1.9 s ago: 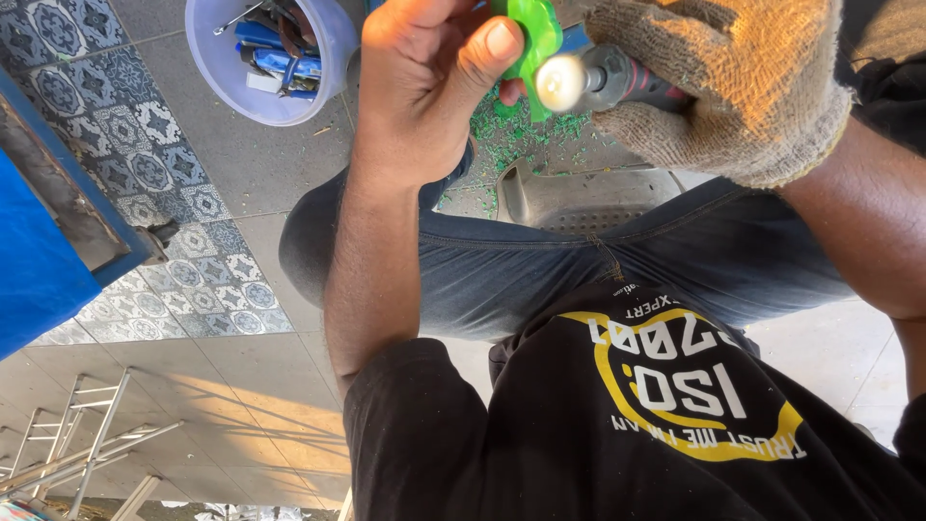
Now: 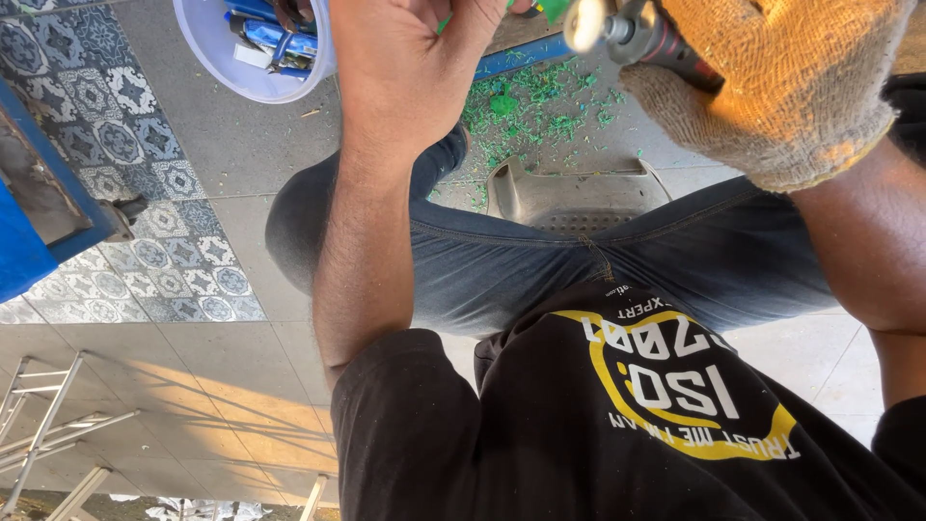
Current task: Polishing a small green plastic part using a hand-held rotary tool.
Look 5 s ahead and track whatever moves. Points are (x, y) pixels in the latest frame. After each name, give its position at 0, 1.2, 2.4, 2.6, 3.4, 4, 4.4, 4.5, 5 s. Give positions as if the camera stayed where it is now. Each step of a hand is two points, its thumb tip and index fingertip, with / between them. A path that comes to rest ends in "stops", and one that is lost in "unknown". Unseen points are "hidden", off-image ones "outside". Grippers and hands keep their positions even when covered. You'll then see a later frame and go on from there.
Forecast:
small green plastic part: (547, 7) outside outside outside outside (502, 5) outside outside outside
grey hand-held rotary tool: (667, 46) (651, 49) (662, 63) (655, 56) (653, 104) (645, 106) (655, 87) stops
right hand: (659, 87)/(668, 21) (628, 66)/(649, 0) (625, 95)/(660, 16) (614, 93)/(650, 12) (610, 139)/(621, 43) (599, 148)/(616, 48) (607, 132)/(630, 23) (601, 128)/(625, 14) (605, 122)/(613, 5)

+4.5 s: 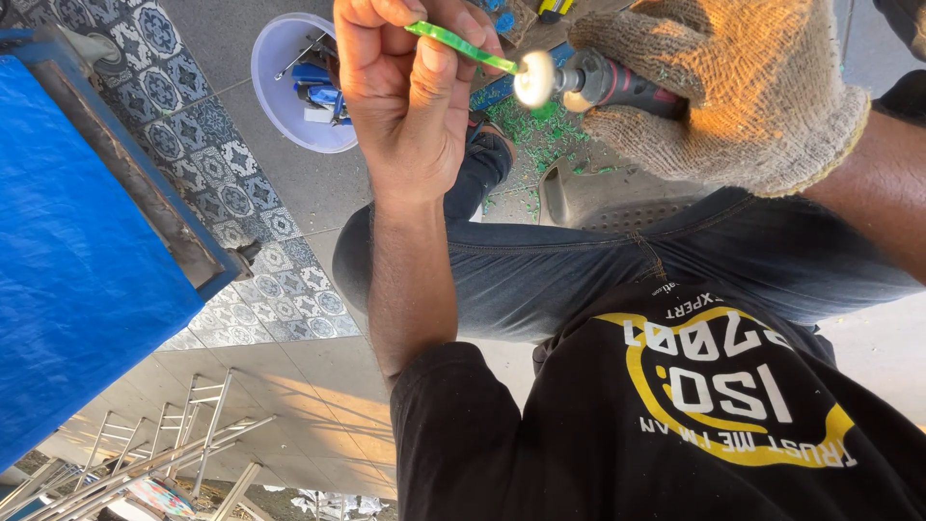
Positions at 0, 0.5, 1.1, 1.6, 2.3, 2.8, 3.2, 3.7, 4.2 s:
small green plastic part: (459, 45) (458, 40) (457, 39) (461, 36) (463, 35) (467, 38) (422, 47) (431, 54) (434, 48)
grey hand-held rotary tool: (629, 88) (629, 82) (630, 77) (633, 76) (648, 60) (631, 61) (630, 45) (629, 47) (612, 60)
left hand: (443, 45)/(418, 21) (439, 48)/(415, 25) (438, 51)/(418, 34) (442, 47)/(420, 33) (429, 25)/(424, 11) (441, 29)/(435, 5) (456, 30)/(441, 17) (466, 31)/(458, 28) (467, 30)/(456, 12)
right hand: (583, 136)/(580, 29) (588, 129)/(568, 23) (611, 119)/(600, 29) (595, 126)/(592, 25) (614, 117)/(626, 20) (623, 106)/(630, 25) (627, 100)/(628, 31) (622, 93)/(620, 31) (592, 109)/(584, 35)

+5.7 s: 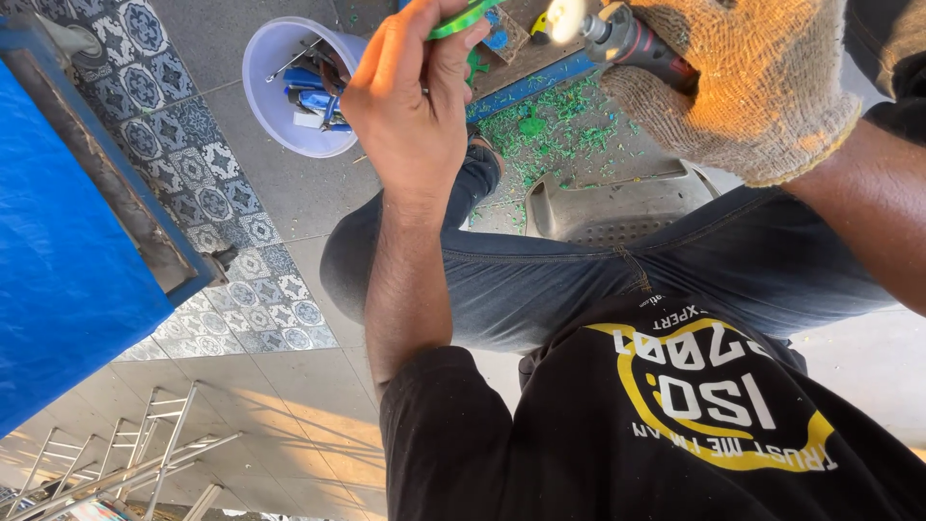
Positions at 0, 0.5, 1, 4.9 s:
small green plastic part: (463, 19) (495, 26) (490, 23) (492, 118)
grey hand-held rotary tool: (648, 51) (640, 44) (652, 28) hidden
left hand: (468, 24)/outside (504, 35)/(484, 7) (504, 35)/(482, 16) (477, 97)/(518, 87)
right hand: (618, 98)/(635, 16) (617, 86)/(634, 7) (629, 81)/(640, 15) unknown

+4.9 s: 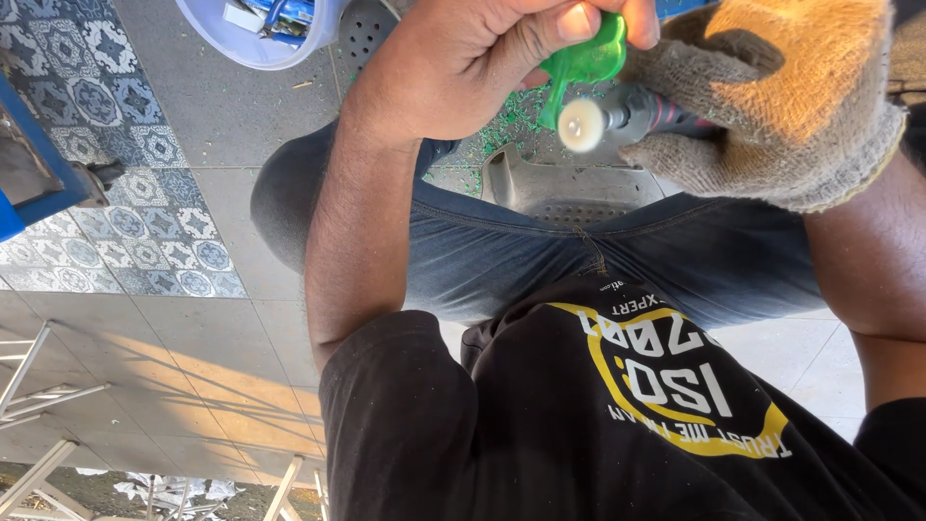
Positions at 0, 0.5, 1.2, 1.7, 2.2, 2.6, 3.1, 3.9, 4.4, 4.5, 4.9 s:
small green plastic part: (583, 58) (580, 42) outside outside outside outside outside outside outside outside outside
grey hand-held rotary tool: hidden (675, 103) (704, 55) (717, 21) (716, 19) (700, 33) (694, 45) (709, 20) (713, 24) (714, 24) (719, 13)
left hand: (576, 26)/(623, 26) (575, 19)/(606, 24) outside outside outside outside outside outside outside outside outside

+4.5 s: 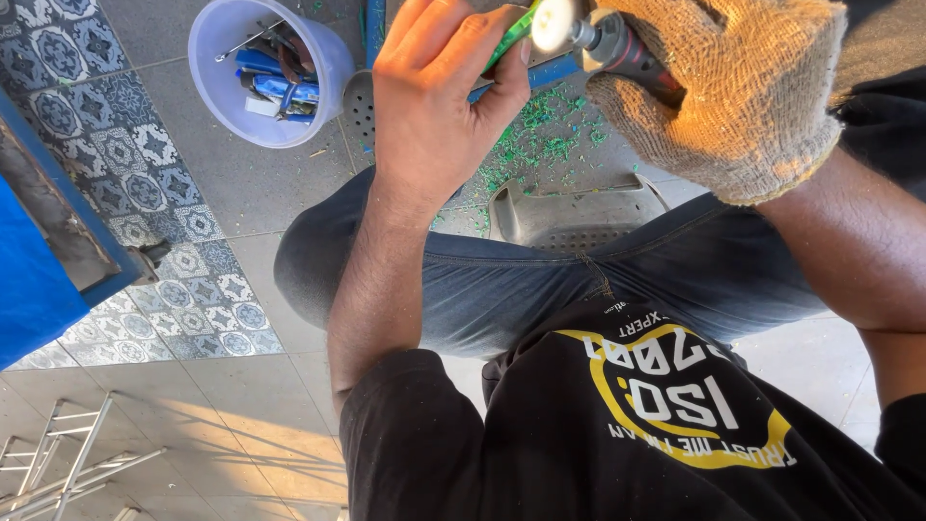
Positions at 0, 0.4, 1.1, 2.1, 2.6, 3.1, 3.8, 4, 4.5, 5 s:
small green plastic part: (509, 36) (516, 31) (483, 33) (483, 36) (481, 29) (477, 25) (484, 46) (481, 45) (482, 34) (484, 35)
grey hand-held rotary tool: (637, 59) (642, 49) (626, 57) (620, 59) (627, 57) (613, 64) (623, 64) (623, 63) (630, 65) (630, 65)
left hand: (519, 45)/(515, 9) (510, 44)/(518, 4) (486, 35)/(496, 13) (487, 40)/(489, 28) (483, 40)/(487, 20) (483, 35)/outside (494, 51)/(491, 29) (494, 55)/(489, 37) (491, 40)/(488, 24) (492, 50)/(492, 26)
right hand: (618, 92)/(633, 28) (631, 89)/(643, 29) (605, 92)/(624, 15) (593, 96)/(603, 17) (601, 101)/(608, 25) (595, 99)/(599, 26) (607, 106)/(617, 44) (607, 104)/(624, 56) (599, 100)/(621, 44) (606, 96)/(622, 32)

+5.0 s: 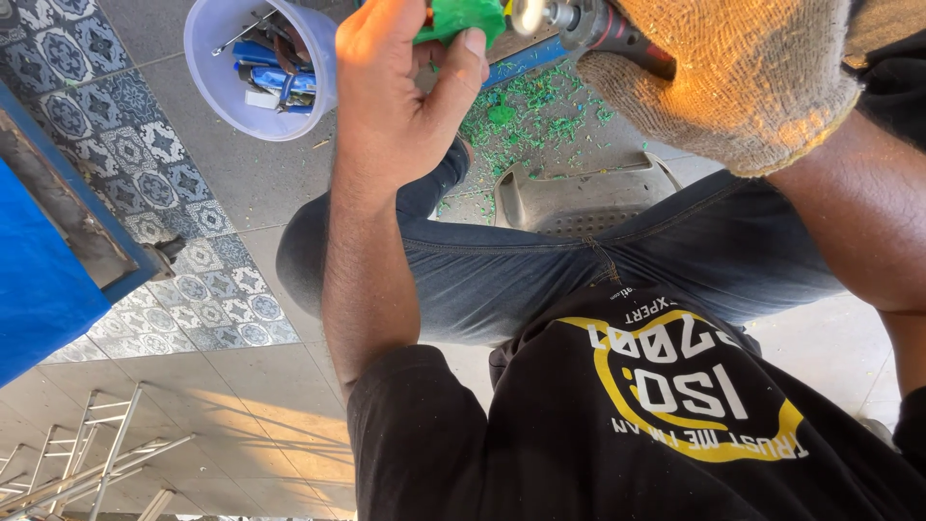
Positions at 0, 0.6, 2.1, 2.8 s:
left hand: (475, 32)/(472, 6) (472, 39)/(467, 1) (458, 43)/outside (471, 41)/outside
right hand: (601, 74)/(615, 3) (591, 76)/outside (587, 93)/outside (587, 86)/outside

